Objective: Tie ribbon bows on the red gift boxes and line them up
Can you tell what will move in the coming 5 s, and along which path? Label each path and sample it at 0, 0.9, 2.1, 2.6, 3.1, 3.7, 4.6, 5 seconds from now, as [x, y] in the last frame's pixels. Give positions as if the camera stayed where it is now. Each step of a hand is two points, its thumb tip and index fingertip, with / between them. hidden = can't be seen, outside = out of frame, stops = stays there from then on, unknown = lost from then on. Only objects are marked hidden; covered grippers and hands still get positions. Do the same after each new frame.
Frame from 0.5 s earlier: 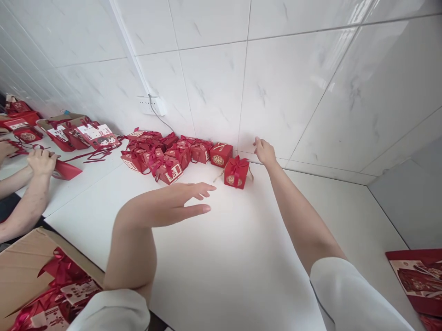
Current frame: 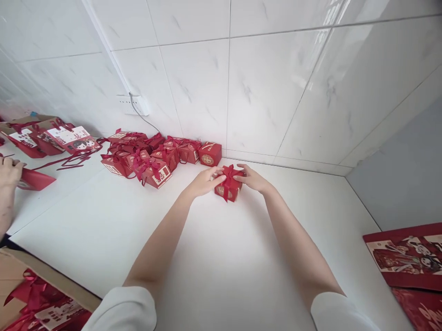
red gift box with ribbon bow and rope handles: [229, 184] [240, 204] [240, 206] [239, 209] [240, 208] [240, 210] stops
left hand: [225, 178]/[227, 171] [228, 194]/[231, 192] [239, 199]/[239, 200] [236, 205]/[238, 205] [237, 200]/[236, 199] [237, 208]/[238, 208] [227, 204]/[229, 205] [232, 200]/[234, 203]
right hand: [234, 176]/[236, 166] [257, 187]/[249, 180] [246, 190]/[245, 198] [243, 190]/[240, 199] [253, 196]/[259, 208] [261, 222]/[269, 228] [245, 198]/[243, 201] [240, 207]/[239, 207]

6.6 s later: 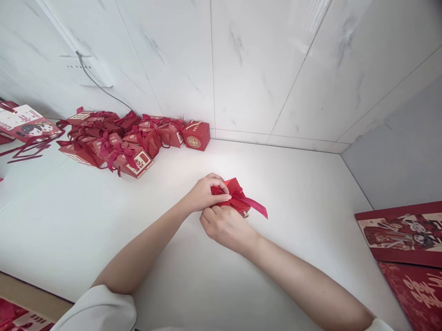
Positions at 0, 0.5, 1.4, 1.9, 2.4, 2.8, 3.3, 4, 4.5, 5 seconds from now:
left hand: [231, 198]/[227, 197] [221, 188]/[224, 182] [220, 196]/[219, 201] [218, 196]/[213, 203] [223, 198]/[219, 204] [219, 194]/[216, 201] [216, 192]/[203, 197] [217, 183]/[213, 193] [218, 187]/[214, 194] [216, 183]/[213, 194]
right hand: [220, 216]/[214, 224] [223, 216]/[212, 206] [234, 194]/[231, 200] [238, 193]/[240, 203] [238, 190]/[242, 202] [242, 191]/[246, 202] [250, 191]/[250, 204] [247, 181]/[247, 193] [243, 178]/[238, 190] [243, 178]/[238, 192]

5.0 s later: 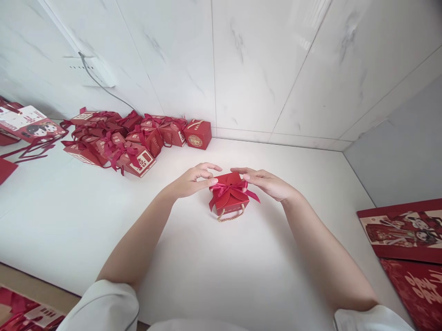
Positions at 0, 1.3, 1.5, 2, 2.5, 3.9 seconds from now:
red gift box with ribbon bow and rope handles: [229, 194] [229, 197] [229, 198] [230, 202] [229, 202] [229, 206]
left hand: [218, 180]/[215, 191] [231, 185]/[230, 177] [232, 189]/[229, 190] [232, 198]/[231, 197] [218, 184]/[218, 184] [229, 186]/[229, 185]
right hand: [245, 175]/[240, 189] [239, 184]/[238, 192] [240, 184]/[237, 191] [240, 184]/[238, 195] [242, 174]/[242, 193] [250, 187]/[240, 188]

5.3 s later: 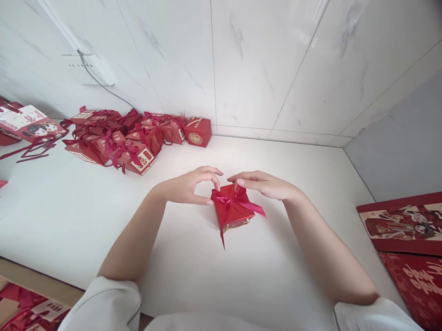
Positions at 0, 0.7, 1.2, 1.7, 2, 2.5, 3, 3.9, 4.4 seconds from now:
red gift box with ribbon bow and rope handles: [233, 207] [231, 208] [230, 208] [230, 208] [230, 205] [234, 207] [234, 191] [232, 193] [226, 194]
left hand: [214, 203]/[218, 193] [228, 197]/[222, 196] [228, 198]/[220, 200] [225, 195]/[219, 198] [227, 198]/[215, 208] [227, 195]/[225, 201] [222, 186]/[218, 193] [220, 177]/[212, 187] [222, 171]/[221, 175]
right hand: [239, 181]/[230, 187] [241, 183]/[240, 191] [246, 187]/[248, 191] [244, 192]/[241, 194] [237, 185]/[236, 188] [241, 188]/[235, 185] [250, 176]/[247, 175] [247, 176]/[243, 172] [241, 173]/[237, 178]

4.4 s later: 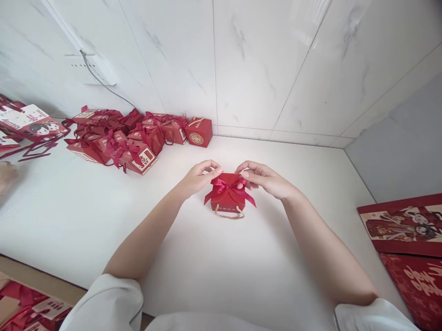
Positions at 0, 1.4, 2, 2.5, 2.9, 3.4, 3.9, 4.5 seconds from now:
red gift box with ribbon bow and rope handles: [228, 194] [233, 194] [235, 179] [236, 179] [235, 163] [235, 166] [236, 161] [219, 166]
left hand: [223, 171]/[223, 175] [215, 210]/[222, 161] [222, 197]/[222, 176] [227, 199]/[227, 168] [222, 168]/[224, 163] [223, 170]/[225, 169] [223, 171]/[221, 172] [197, 166]/[200, 158]
right hand: [243, 173]/[239, 178] [263, 202]/[257, 205] [256, 165]/[251, 161] [269, 159]/[257, 161] [250, 175]/[251, 158] [248, 176]/[252, 159] [251, 174]/[254, 165] [250, 174]/[250, 163]

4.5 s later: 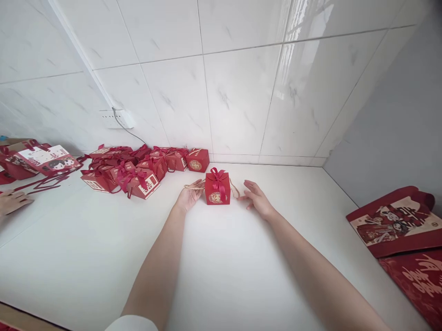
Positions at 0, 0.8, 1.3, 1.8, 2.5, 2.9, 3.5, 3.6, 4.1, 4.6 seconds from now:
red gift box with ribbon bow and rope handles: [218, 188] [221, 190] [223, 174] [231, 196] [231, 184] [233, 185] [235, 182] stops
left hand: [198, 186]/[200, 180] [177, 170]/[185, 166] [170, 161]/[174, 155] [201, 202]/[204, 183] [218, 186]/[213, 172] [229, 197]/[219, 174] [228, 192]/[222, 173] [224, 189]/[222, 173] [221, 187]/[218, 173] [228, 192]/[220, 173]
right hand: [245, 190]/[244, 181] [269, 172]/[267, 169] [296, 154]/[286, 159] [273, 202]/[263, 174] [242, 191]/[237, 178] [243, 191]/[237, 180] [245, 187]/[241, 177] stops

